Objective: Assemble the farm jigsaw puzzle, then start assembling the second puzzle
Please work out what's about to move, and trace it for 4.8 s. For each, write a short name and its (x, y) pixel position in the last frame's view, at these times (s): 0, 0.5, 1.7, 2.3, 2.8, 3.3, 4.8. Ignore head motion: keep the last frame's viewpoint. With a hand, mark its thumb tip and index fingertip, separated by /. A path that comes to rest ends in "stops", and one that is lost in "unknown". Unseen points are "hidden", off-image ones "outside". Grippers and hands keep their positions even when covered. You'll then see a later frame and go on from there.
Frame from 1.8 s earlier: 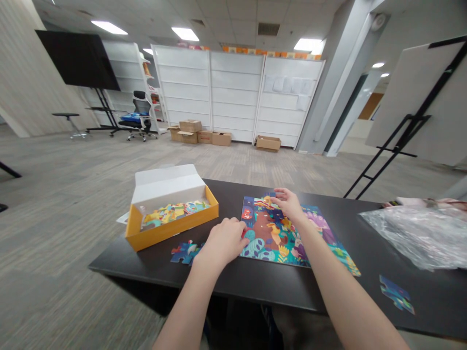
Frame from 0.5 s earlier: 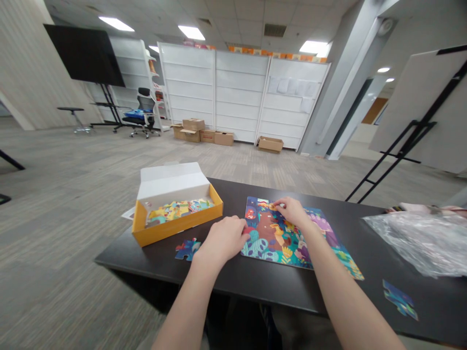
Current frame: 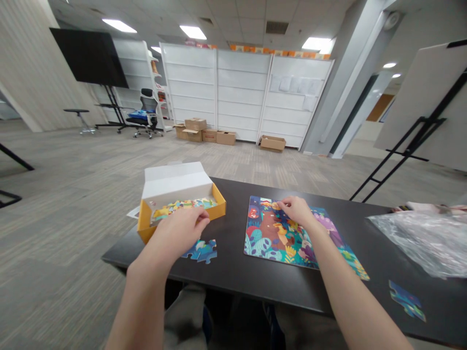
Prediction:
blue edge puzzle piece: (406, 300) (406, 300) (418, 302) (376, 247) (275, 197) (271, 198) (268, 204)
dark blue patterned puzzle piece: (206, 252) (206, 252) (239, 243) (235, 240) hidden hidden hidden
left hand: (204, 220)/(205, 222) (183, 252)/(188, 239) (225, 242)/(226, 233) (225, 242)/(227, 231) (246, 232)/(246, 232) (251, 239)/(251, 240) (254, 242)/(251, 240)
right hand: (278, 203)/(279, 210) (277, 204)/(279, 212) (403, 294)/(397, 282) (364, 242)/(362, 236) (278, 198)/(273, 194) (275, 198)/(272, 194) (267, 204)/(265, 203)

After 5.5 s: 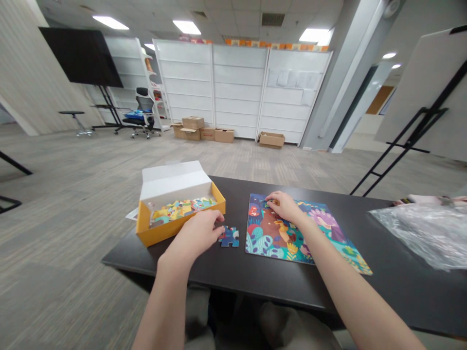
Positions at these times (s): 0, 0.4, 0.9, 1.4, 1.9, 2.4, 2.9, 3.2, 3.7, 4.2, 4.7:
dark blue patterned puzzle piece: (230, 237) (232, 237) (241, 232) (264, 216) (277, 224) (285, 216) (299, 213) (305, 212) (296, 196) (317, 207) (313, 215)
left hand: (223, 230)/(224, 224) (229, 247)/(231, 233) (239, 234)/(237, 227) (263, 220)/(263, 216) (273, 241)/(276, 214) (274, 228)/(277, 203) (262, 238)/(262, 221) (262, 238)/(262, 227) stops
right hand: (268, 203)/(264, 202) (270, 195)/(267, 194) (258, 252)/(252, 240) (267, 214)/(268, 214) (280, 216)/(282, 216) (294, 215)/(291, 209) unknown

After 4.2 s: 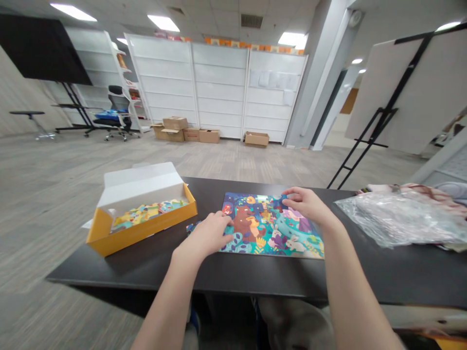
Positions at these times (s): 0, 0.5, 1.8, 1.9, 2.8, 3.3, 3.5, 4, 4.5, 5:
dark blue patterned puzzle piece: (284, 201) (282, 209) (276, 201) (275, 204) (270, 215) (269, 216) (269, 213) (271, 211) (274, 206) (268, 209)
blue and teal puzzle piece: (192, 228) (192, 228) (192, 228) (192, 228) (192, 228) (192, 228) (192, 228) (196, 230) (210, 217) (241, 219)
left hand: (231, 237)/(232, 228) (231, 237)/(233, 227) (241, 222)/(246, 212) (238, 225)/(242, 219) (233, 218)/(234, 215) (219, 216)/(222, 213) (196, 213)/(201, 211) (192, 237)/(198, 220) (218, 218)/(215, 211) (241, 220)/(238, 216)
right hand: (282, 203)/(282, 198) (284, 213)/(281, 209) (276, 206)/(276, 201) (276, 208)/(276, 203) (268, 219)/(265, 214) (269, 219)/(264, 215) (271, 216)/(265, 214) (270, 211)/(267, 210) (274, 208)/(273, 203) (267, 212)/(264, 210)

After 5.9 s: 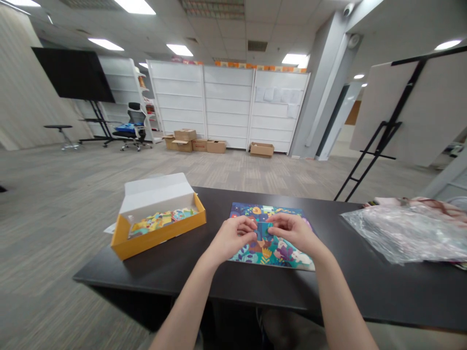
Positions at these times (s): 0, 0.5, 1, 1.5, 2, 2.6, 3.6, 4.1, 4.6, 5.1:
yellow puzzle box with white lid: (158, 222) (158, 222) (158, 222) (158, 222) (158, 222) (157, 215) (194, 211) (198, 212) (192, 210) (192, 210)
blue and teal puzzle piece: (263, 231) (270, 201) (269, 206) stops
left hand: (256, 236)/(257, 232) (243, 235)/(246, 232) (241, 238)/(241, 237) (241, 239)/(242, 238) (218, 218)/(220, 215) (179, 225)/(184, 220) (211, 221)/(212, 218) (215, 221)/(213, 218) (208, 213)/(206, 216) (215, 212)/(206, 212)
right hand: (267, 230)/(265, 225) (273, 199)/(275, 197) (271, 208)/(269, 204) (269, 209)/(267, 210) stops

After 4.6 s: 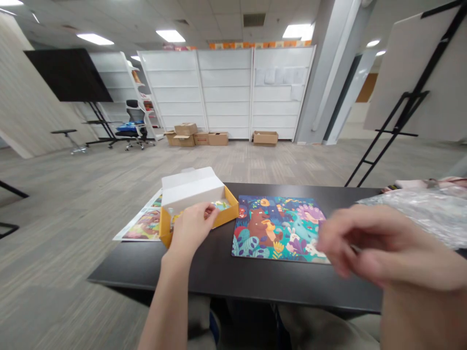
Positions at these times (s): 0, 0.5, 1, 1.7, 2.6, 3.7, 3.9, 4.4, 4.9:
stack of green and blue puzzle pieces: (220, 205) (217, 204) (218, 205) (217, 195) (301, 213) (300, 220) stops
bunch of yellow and light blue puzzle pieces: hidden hidden hidden (170, 221) (170, 221) (207, 210) (207, 209) hidden hidden
left hand: (214, 209)/(212, 212) (222, 207)/(212, 207) (219, 210)/(210, 207) (220, 201)/(215, 192) (229, 207)/(230, 200) (204, 219)/(198, 208) (204, 218)/(200, 206) unknown
right hand: (377, 301)/(345, 275) (265, 208)/(268, 212) (266, 209)/(268, 213) (271, 207)/(269, 209) (299, 210)/(298, 207) (300, 210)/(299, 206) (300, 211)/(299, 206) (299, 211)/(299, 204) (301, 210)/(301, 202)

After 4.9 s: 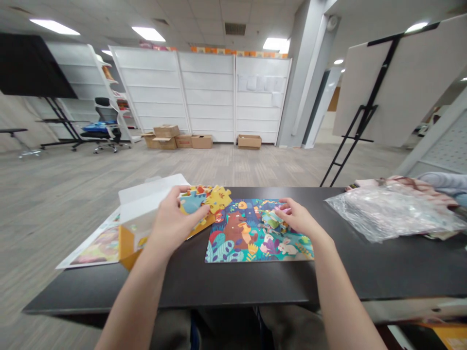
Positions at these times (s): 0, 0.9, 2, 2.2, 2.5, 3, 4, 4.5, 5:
yellow puzzle box with white lid: (155, 222) (155, 222) (155, 222) hidden hidden hidden (219, 204) (221, 205) (178, 198)
bunch of yellow and light blue puzzle pieces: hidden (256, 227) (245, 233) stops
bunch of teal and multicolored puzzle pieces: hidden (174, 222) (174, 222) (174, 222) (174, 222) (174, 222) (237, 222) (233, 230) (269, 189)
right hand: (276, 211)/(276, 203) (266, 220)/(265, 212) (271, 203)/(269, 202) (266, 203)/(264, 202) (265, 204)/(263, 203) (238, 199)/(236, 200) (232, 237)/(231, 218) (233, 235)/(235, 235) (267, 194)/(273, 187)

